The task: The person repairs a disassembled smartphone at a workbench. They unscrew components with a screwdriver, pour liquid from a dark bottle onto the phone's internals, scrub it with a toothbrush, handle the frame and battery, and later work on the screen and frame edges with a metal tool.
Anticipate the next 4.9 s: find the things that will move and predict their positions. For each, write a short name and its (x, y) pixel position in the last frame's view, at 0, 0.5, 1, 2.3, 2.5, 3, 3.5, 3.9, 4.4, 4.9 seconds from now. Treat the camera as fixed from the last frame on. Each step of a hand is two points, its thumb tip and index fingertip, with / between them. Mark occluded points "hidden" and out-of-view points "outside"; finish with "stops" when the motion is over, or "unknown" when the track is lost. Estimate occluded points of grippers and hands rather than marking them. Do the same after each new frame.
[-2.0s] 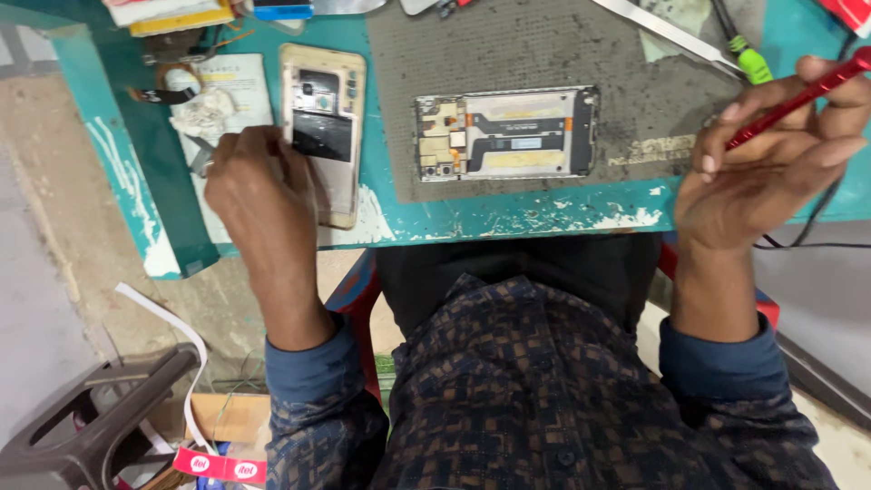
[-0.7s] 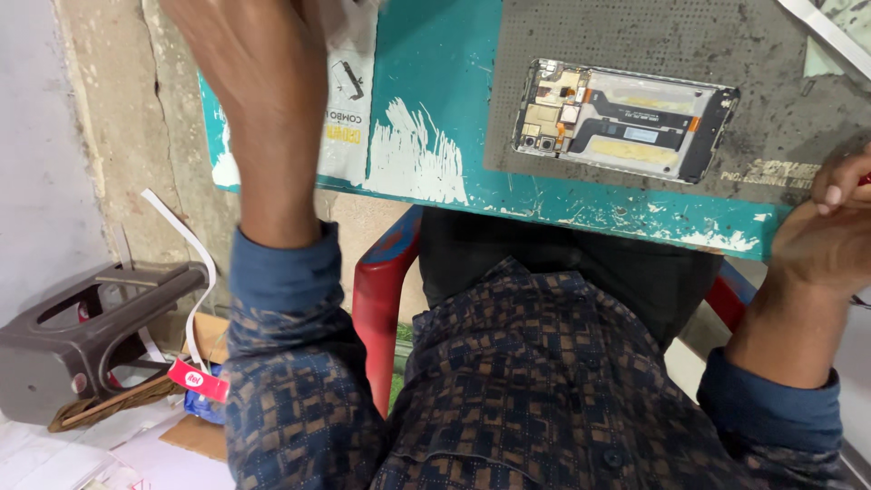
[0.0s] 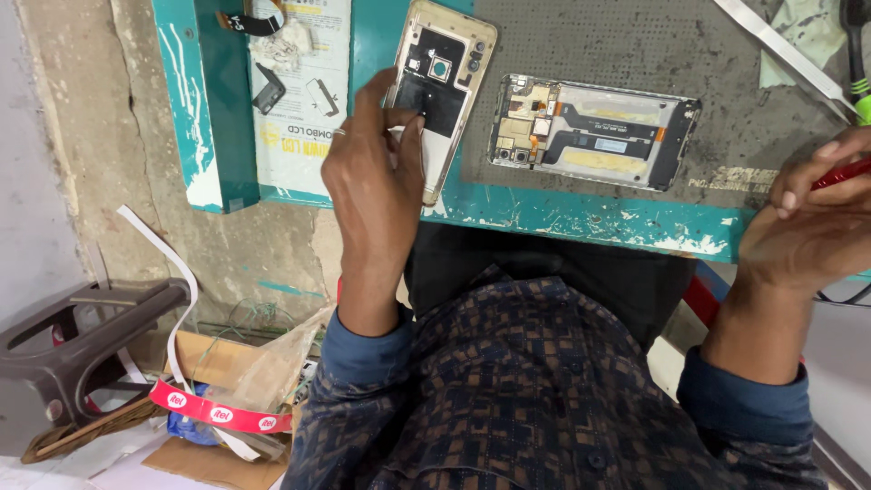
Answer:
gold phone back cover: (438, 98) (486, 154) stops
red precision screwdriver: (841, 174) outside outside outside outside outside outside outside outside outside
left hand: (408, 119)/(387, 73) (363, 183)/(355, 179) (404, 215)/(400, 219) (819, 331)/(832, 294) (834, 325)/(840, 291) (832, 299)/(833, 264) outside outside outside outside
right hand: outside/(823, 172) outside/(870, 223) outside outside outside outside outside outside outside outside

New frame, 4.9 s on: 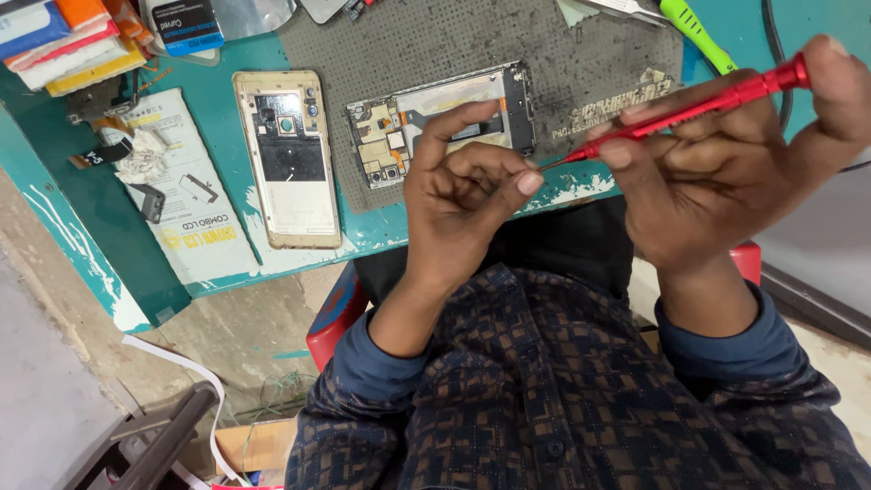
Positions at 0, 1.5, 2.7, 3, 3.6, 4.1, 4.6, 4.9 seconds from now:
red precision screwdriver: (680, 116) (750, 122) (595, 167) (587, 189) (544, 242) (547, 266) (589, 260) (583, 252)
left hand: (532, 179)/(491, 114) (630, 139)/(642, 87) (568, 180)/(545, 148) (571, 198)/(542, 161) (554, 223)/(529, 187) (539, 237)/(519, 207) (544, 247)/(525, 222) (545, 248)/(525, 223)
right hand: (615, 141)/(816, 71) (670, 153)/(761, 109) (583, 187)/(639, 159) (581, 204)/(624, 177) (557, 229)/(570, 225) (544, 237)/(583, 255) (575, 211)/(651, 241) (566, 206)/(637, 226)

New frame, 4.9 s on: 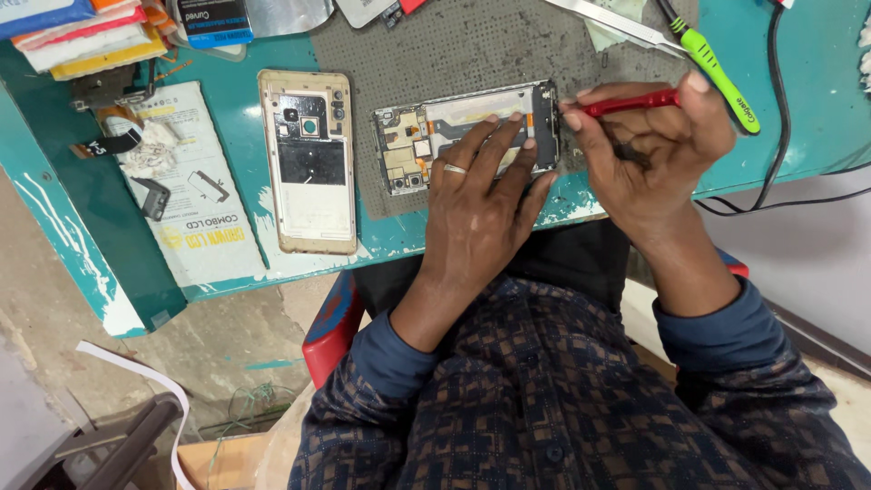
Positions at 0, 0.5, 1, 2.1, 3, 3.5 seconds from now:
opened smartphone with exposed internals: (467, 137) (467, 137) (467, 137) (479, 150) (495, 258) (510, 282)
red precision screwdriver: (626, 103) (546, 112) (522, 116) (647, 3) stops
left hand: (548, 179)/(527, 148) (522, 183)/(502, 152) (509, 190)/(490, 158) (449, 246)/(361, 210) (521, 293)/(529, 232) (528, 327)/(538, 261)
right hand: (580, 115)/(690, 81) (533, 129)/(564, 87) (516, 125)/(551, 85) (508, 220)/(544, 131) unknown

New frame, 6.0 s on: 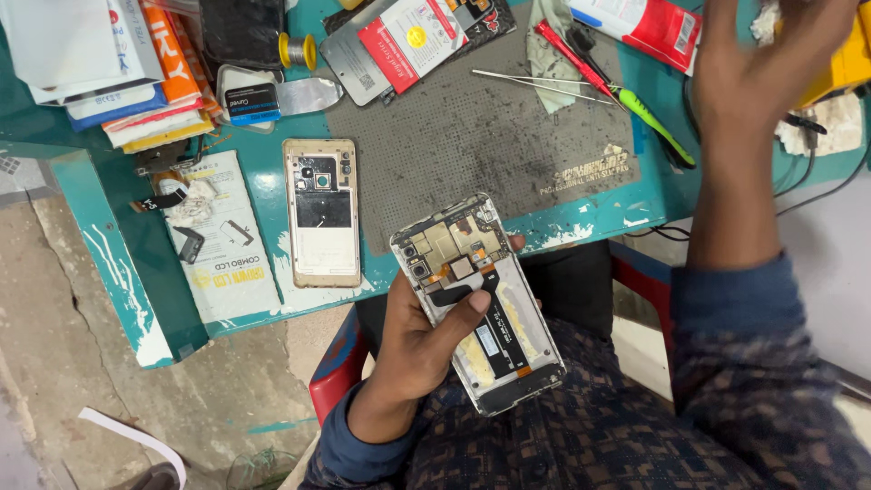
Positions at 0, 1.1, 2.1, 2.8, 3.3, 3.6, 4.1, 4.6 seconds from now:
opened smartphone with exposed internals: (476, 304) (437, 229) (376, 249) (317, 287) (396, 209) (421, 185) (430, 197) (414, 202)
red precision screwdriver: (578, 63) hidden hidden (477, 295) (560, 42) (560, 55) stops
green and black toothbrush: (630, 102) (542, 190) (521, 291) (513, 325) outside (493, 133) (448, 118) (519, 158)
left hand: (485, 293)/(492, 237) (443, 218)/(431, 179) (364, 248)/(355, 196) (308, 292)/(294, 232) (393, 194)/(362, 127) (429, 171)/(398, 104) (419, 178)/(391, 104) (416, 181)/(387, 93)
right hand: outside (546, 203)/(533, 169) (449, 277)/(436, 256) (495, 317)/(474, 301) outside (508, 147)/(484, 105) (472, 152)/(435, 87) (525, 153)/(503, 119)

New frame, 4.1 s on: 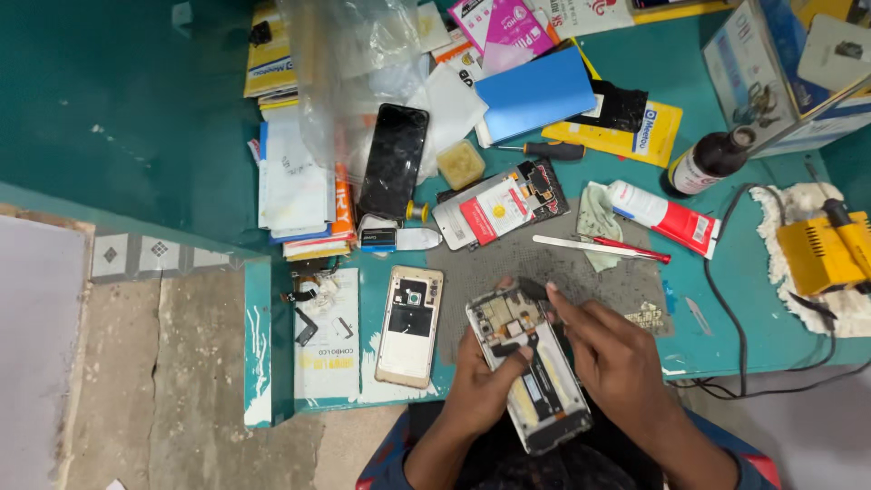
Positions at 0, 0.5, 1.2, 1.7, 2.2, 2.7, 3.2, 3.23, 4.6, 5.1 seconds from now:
opened smartphone with exposed internals: (529, 367) (521, 374) (569, 483) (571, 479) (571, 477) (577, 474) (579, 475) (581, 477) (557, 448) (553, 443)
green and black toothbrush: (561, 314) (614, 350) (708, 351) (769, 306) (712, 353) (744, 352) (701, 349) (697, 349) (614, 310) (608, 308)
left hand: (523, 350)/(505, 287) (527, 357)/(508, 284) (575, 480)/(608, 404) (574, 477)/(609, 384) (574, 474)/(598, 398) (583, 478)/(609, 387) (586, 469)/(612, 398) (585, 470)/(611, 398) (571, 448)/(572, 352) (566, 438)/(561, 341)
right hand: (573, 339)/(552, 290) (619, 347)/(601, 317) (651, 467)/(621, 362) (690, 370)/(729, 273) (646, 460)/(625, 346) (713, 433)/(735, 327) (650, 451)/(633, 358) (657, 438)/(647, 344) (597, 318)/(592, 304) (584, 319)/(585, 310)

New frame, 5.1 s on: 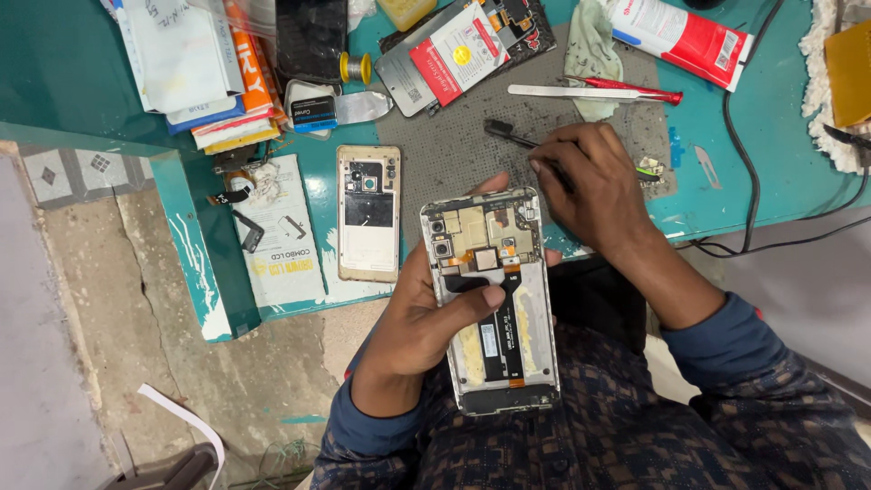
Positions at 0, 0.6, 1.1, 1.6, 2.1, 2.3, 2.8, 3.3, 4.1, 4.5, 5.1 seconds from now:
opened smartphone with exposed internals: (490, 301) (439, 284) (393, 301) (422, 294) (449, 310) (468, 310) (469, 308) (474, 310) (481, 310) (485, 309) (491, 313)
small metal scalpel blade: (708, 167) (708, 167) (706, 157) (690, 164) (697, 153) (658, 166) (552, 242) (537, 252) (541, 251) (543, 254) (551, 257)
left hand: (503, 294)/(502, 189) (441, 275)/(427, 186) (392, 289)/(368, 216) (426, 289)/(400, 211) (457, 303)/(444, 213) (480, 305)/(468, 210) (482, 304)/(453, 205) (488, 308)/(458, 208) (492, 314)/(469, 210) (495, 312)/(472, 209) (501, 317)/(483, 211)
right hand: (543, 167)/(543, 156) (580, 207)/(585, 201) (720, 174)/(738, 169) (706, 182)/(719, 180) (704, 169)/(713, 155) (675, 177)/(679, 170) (582, 244)/(583, 226) (560, 260)/(565, 236) (565, 264)/(569, 240) (569, 269)/(572, 241) (571, 271)/(577, 245)

